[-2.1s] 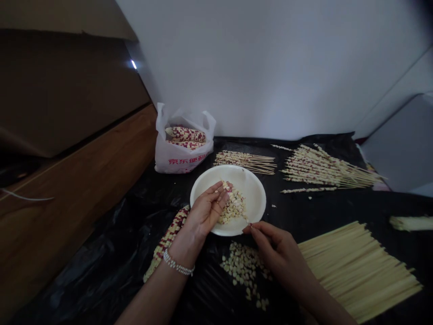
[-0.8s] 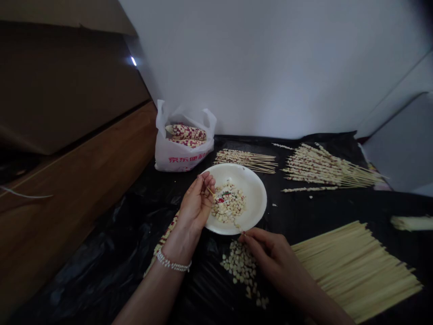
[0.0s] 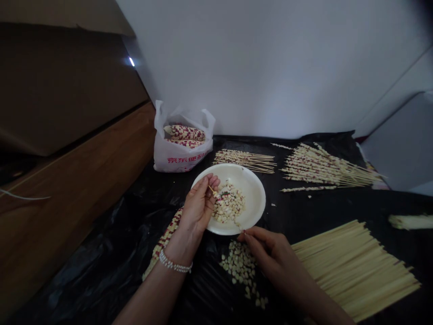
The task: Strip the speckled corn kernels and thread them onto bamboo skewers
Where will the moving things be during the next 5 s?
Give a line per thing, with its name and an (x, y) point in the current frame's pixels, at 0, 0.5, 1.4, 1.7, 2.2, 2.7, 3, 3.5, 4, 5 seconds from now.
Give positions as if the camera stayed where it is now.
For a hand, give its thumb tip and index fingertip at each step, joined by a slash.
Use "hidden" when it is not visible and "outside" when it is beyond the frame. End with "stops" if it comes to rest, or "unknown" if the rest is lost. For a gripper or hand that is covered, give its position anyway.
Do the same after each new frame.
left hand: (209, 179)/(211, 175) (208, 179)/(211, 174) (216, 179)/(215, 174) (210, 177)/(212, 171) (212, 179)/(214, 175) (212, 178)/(216, 177) (221, 182)/(225, 182) (215, 186)/(217, 178) (215, 182)/(217, 175) (213, 178)/(213, 173)
right hand: (245, 236)/(236, 247) (244, 235)/(236, 247) (244, 234)/(237, 247) (245, 234)/(237, 244) (248, 234)/(239, 243) (248, 233)/(238, 241) (250, 232)/(239, 238) (249, 230)/(238, 237) (248, 233)/(238, 241) (245, 235)/(236, 245)

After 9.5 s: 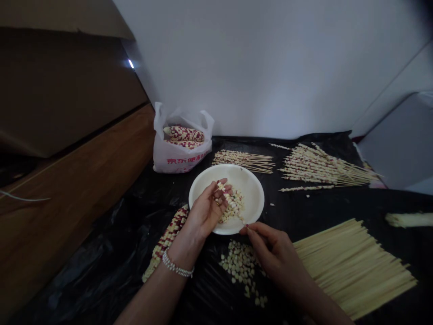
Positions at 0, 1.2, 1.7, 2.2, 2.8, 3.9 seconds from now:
left hand: (219, 186)/(224, 180) (216, 187)/(219, 178) (211, 182)/(214, 177) (208, 180)/(211, 174) stops

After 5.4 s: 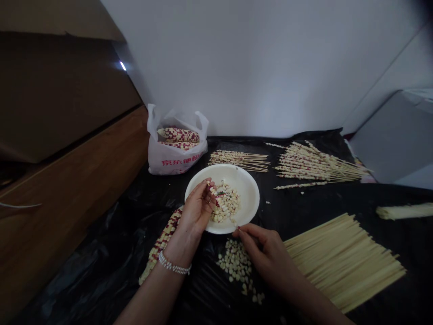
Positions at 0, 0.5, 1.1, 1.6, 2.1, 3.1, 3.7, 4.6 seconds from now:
left hand: (207, 183)/(209, 179) (205, 182)/(207, 177) (206, 180)/(205, 176) (205, 181)/(204, 175) (205, 180)/(205, 176) (205, 179)/(206, 177) (208, 179)/(209, 178) (223, 200)/(226, 194)
right hand: (240, 232)/(233, 247) (239, 233)/(230, 243) (239, 232)/(229, 241) (238, 234)/(228, 242) (238, 234)/(228, 242) (239, 235)/(229, 244) (239, 235)/(231, 245) (243, 229)/(234, 235)

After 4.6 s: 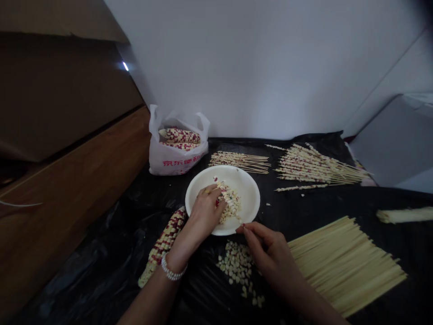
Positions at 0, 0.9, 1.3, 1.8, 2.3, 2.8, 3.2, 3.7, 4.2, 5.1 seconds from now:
bamboo skewer with corn kernels: (236, 216) (237, 218) (231, 220) (231, 219) (230, 219) (229, 220) (229, 220) (229, 220) (240, 211) (247, 152)
left hand: (224, 201)/(227, 195) (227, 203)/(228, 206) (216, 187)/(217, 182) (208, 180)/(206, 176) (206, 180)/(206, 176) (206, 182)/(205, 177) (206, 181)/(205, 177) (206, 180)/(205, 178) (210, 187)/(213, 179) (225, 197)/(224, 185)
right hand: (244, 231)/(235, 236) (244, 231)/(235, 236) (240, 233)/(231, 245) (240, 233)/(231, 243) (240, 233)/(230, 242) (238, 235)/(229, 244) (238, 236)/(229, 243) (239, 236)/(229, 244) (247, 222)/(238, 228) (252, 159)/(254, 152)

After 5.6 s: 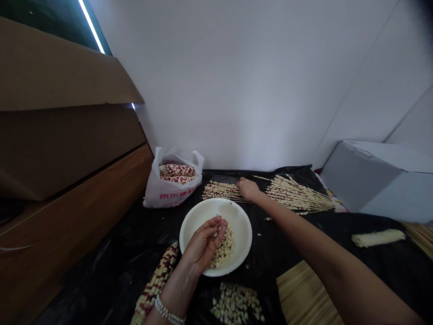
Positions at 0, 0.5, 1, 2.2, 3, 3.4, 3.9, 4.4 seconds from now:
bare bamboo skewer: hidden hidden (313, 264) (246, 271) (239, 302) (229, 302) (234, 309) (236, 308)
left hand: (220, 231)/(219, 219) (220, 237)/(220, 214) (219, 227)/(220, 214) (215, 223)/(216, 218) (213, 229)/(213, 221) (211, 232)/(211, 223) (214, 235)/(214, 226) (215, 235)/(216, 227)
right hand: (238, 192)/(238, 186) (297, 250)/(290, 248) (315, 269)/(313, 274) (241, 270)/(233, 262) (223, 273)/(224, 273) (218, 281)/(215, 270) (222, 285)/(217, 272) (223, 286)/(218, 273)

